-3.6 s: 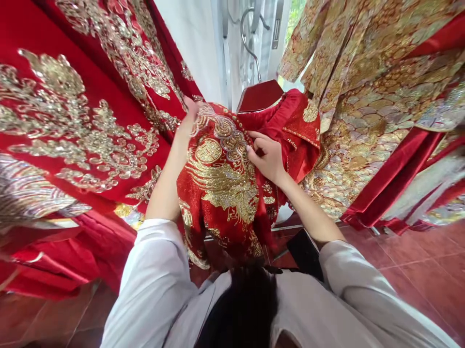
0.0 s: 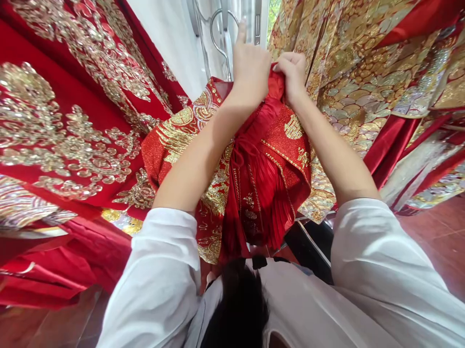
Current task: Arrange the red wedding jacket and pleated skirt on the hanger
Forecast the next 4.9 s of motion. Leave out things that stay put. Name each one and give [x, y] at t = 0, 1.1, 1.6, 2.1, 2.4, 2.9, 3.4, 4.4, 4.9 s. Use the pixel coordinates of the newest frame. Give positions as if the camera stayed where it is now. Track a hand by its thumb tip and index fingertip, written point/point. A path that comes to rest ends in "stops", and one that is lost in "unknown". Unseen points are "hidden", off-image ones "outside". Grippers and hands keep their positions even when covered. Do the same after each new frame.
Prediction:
red embroidered wedding jacket: [193, 155] [208, 143] [218, 152] [230, 163] [239, 166] [235, 164] stops
left hand: [269, 82]/[277, 80] [287, 93]/[307, 49] [293, 133]/[305, 110] [265, 209]/[267, 197] [229, 112]/[226, 98] [211, 94]/[202, 113] [198, 72]/[176, 104] [213, 195]/[202, 181] [208, 204]/[189, 190]
right hand: [272, 67]/[279, 71] [372, 87]/[357, 98] unknown

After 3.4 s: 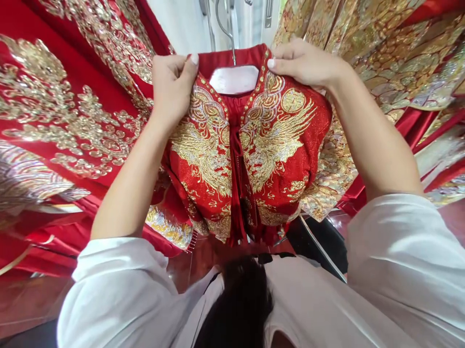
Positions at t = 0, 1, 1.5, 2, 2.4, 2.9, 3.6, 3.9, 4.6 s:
red embroidered wedding jacket: [240, 150] [237, 150] [238, 152] [239, 153] [243, 151] [241, 153] [240, 156] [243, 158] [243, 161]
left hand: [205, 51]/[182, 87] [216, 183]/[206, 169] [210, 191]/[193, 177] [219, 196]/[215, 200] [222, 202]/[220, 210] unknown
right hand: [269, 74]/[268, 85] [306, 132]/[308, 120] [319, 180]/[318, 170] [295, 188]/[327, 173] [272, 179]/[272, 171] [246, 175]/[255, 172] [247, 190]/[244, 189] [250, 203]/[254, 198] [257, 221]/[263, 217]

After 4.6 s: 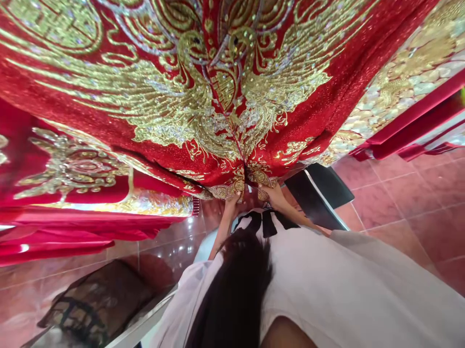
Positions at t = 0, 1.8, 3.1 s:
red embroidered wedding jacket: [232, 111] [235, 120] [235, 111]
left hand: [241, 192]/[238, 188] [249, 184]/[249, 182] [249, 186]/[242, 181]
right hand: [258, 187]/[264, 180] [254, 187]/[259, 176] [253, 199]/[259, 202]

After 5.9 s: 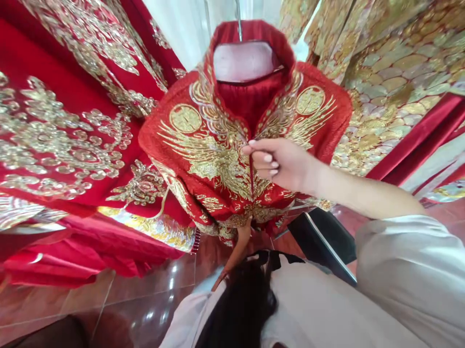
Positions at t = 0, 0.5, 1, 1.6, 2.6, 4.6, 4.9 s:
red embroidered wedding jacket: [246, 155] [247, 160] [253, 166] [256, 174] [242, 160] [327, 252] [325, 250]
red pleated skirt: [249, 102] [249, 102] [249, 102] [249, 102] [249, 102] [249, 102] [239, 158]
left hand: [252, 214]/[250, 210] [202, 170]/[218, 161] [184, 76]/[181, 108] [193, 89]/[192, 95] [153, 113]/[158, 128] unknown
right hand: [247, 144]/[242, 152] [301, 102]/[302, 73] [316, 63]/[325, 89] [245, 128]/[244, 132] [324, 144]/[343, 117] [271, 222]/[274, 227] unknown

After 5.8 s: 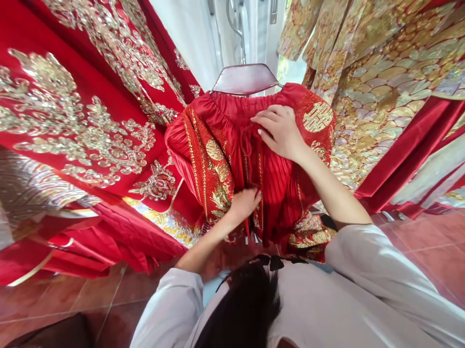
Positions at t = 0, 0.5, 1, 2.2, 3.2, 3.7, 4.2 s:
red pleated skirt: [247, 164] [251, 164] [248, 165] [252, 159] stops
left hand: [258, 195]/[253, 197] [257, 169]/[255, 160] [249, 180]/[247, 176] [251, 166]/[255, 169] [253, 166]/[253, 170] [241, 172]/[247, 180] [181, 177]/[211, 181]
right hand: [258, 131]/[250, 123] [262, 152]/[266, 152] [261, 178]/[264, 173] [265, 165]/[257, 162] [265, 168]/[262, 170] [259, 172]/[255, 170] [266, 171]/[262, 171]

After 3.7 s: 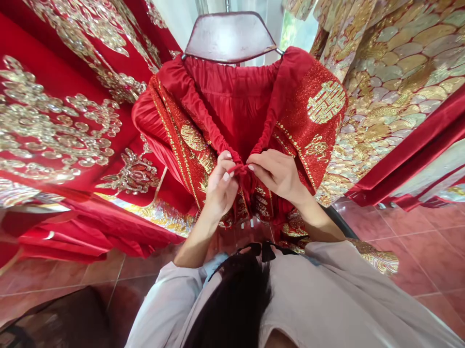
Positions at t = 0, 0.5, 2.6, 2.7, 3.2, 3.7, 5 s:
red pleated skirt: [243, 150] [244, 149] [239, 155] [238, 155] [240, 153] [241, 154] [228, 172]
left hand: [226, 169]/[237, 175] [149, 176]/[192, 178] unknown
right hand: [249, 168]/[246, 165] [257, 167]/[254, 166] [264, 209]/[254, 201] [268, 197]/[254, 184] [242, 165]/[240, 166] [260, 202]/[261, 207] [322, 92]/[322, 104]

